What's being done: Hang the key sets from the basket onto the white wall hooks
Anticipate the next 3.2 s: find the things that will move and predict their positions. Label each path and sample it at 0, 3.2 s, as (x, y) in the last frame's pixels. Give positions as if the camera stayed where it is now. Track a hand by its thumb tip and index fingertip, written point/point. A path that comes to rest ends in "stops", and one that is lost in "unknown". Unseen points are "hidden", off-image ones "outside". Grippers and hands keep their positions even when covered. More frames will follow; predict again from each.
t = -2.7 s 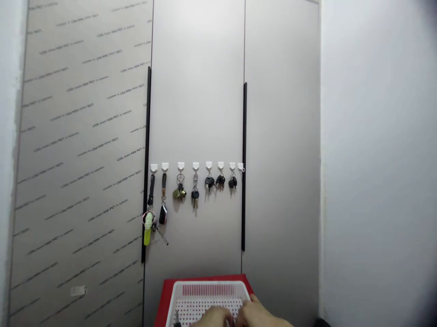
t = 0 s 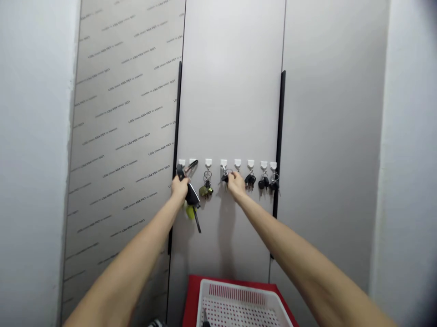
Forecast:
key set with neon yellow tag and black strap: (187, 202) (243, 310)
left hand: (188, 179)/(188, 178) (233, 316)/(235, 313)
right hand: (228, 174)/(225, 175) (257, 242)/(258, 247)

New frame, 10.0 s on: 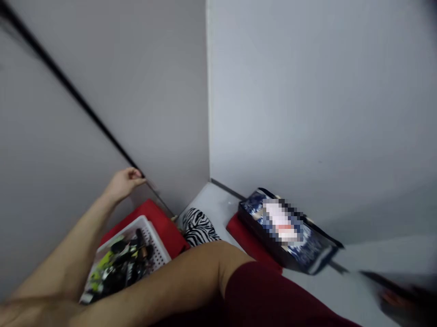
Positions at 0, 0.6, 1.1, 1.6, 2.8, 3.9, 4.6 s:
key set with neon yellow tag and black strap: (104, 265) (104, 265) (104, 265) (104, 265) (116, 261) (69, 262) (53, 281)

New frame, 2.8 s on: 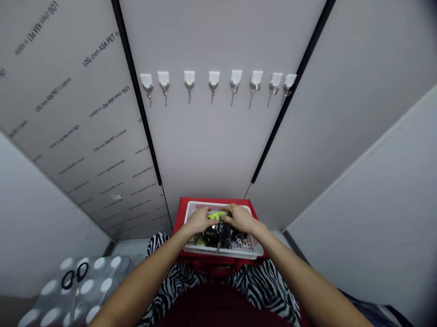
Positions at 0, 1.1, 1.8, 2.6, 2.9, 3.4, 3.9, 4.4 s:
key set with neon yellow tag and black strap: (218, 216) (213, 199) (205, 204) (218, 208) (209, 199) (195, 220) (180, 182) (147, 152)
left hand: (218, 222)/(214, 216) (197, 192)/(197, 190) (201, 193)/(201, 198) (213, 223)/(222, 208) (212, 216)/(219, 212) (182, 189)/(190, 185) (160, 136)/(157, 132) (126, 96)/(119, 91)
right hand: (224, 219)/(222, 214) (226, 196)/(226, 201) (215, 199)/(213, 192) (213, 193)/(213, 194) (209, 194)/(210, 196) (188, 198)/(185, 198) (158, 137)/(166, 142) (137, 96)/(145, 101)

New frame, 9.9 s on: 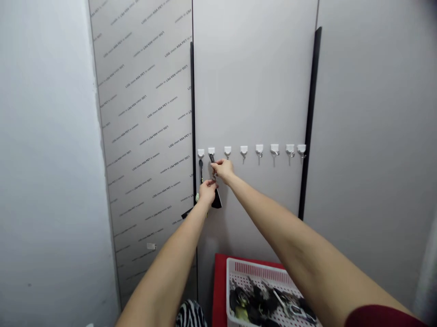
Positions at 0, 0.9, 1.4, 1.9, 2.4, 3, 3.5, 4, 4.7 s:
black key fob with brown strap: (216, 191) (212, 180) (212, 190) stops
key set with olive green fob: (240, 309) (240, 309) (240, 309) (245, 307) (248, 306) (255, 261) (243, 196) (228, 169) (229, 176)
left hand: (216, 186)/(217, 183) (226, 196)/(229, 184) (234, 222)/(235, 212) (249, 300)/(252, 290) (248, 292)/(250, 295) (253, 241)/(253, 244) (240, 199)/(239, 193) (229, 177)/(226, 168) (258, 308)/(259, 291)
right hand: (211, 165)/(213, 166) (212, 164)/(210, 158) (211, 159)/(209, 159) (262, 282)/(254, 277) (283, 293)/(277, 294) (258, 242)/(255, 251) (244, 181)/(241, 183) (231, 157)/(228, 158) (279, 308)/(272, 302)

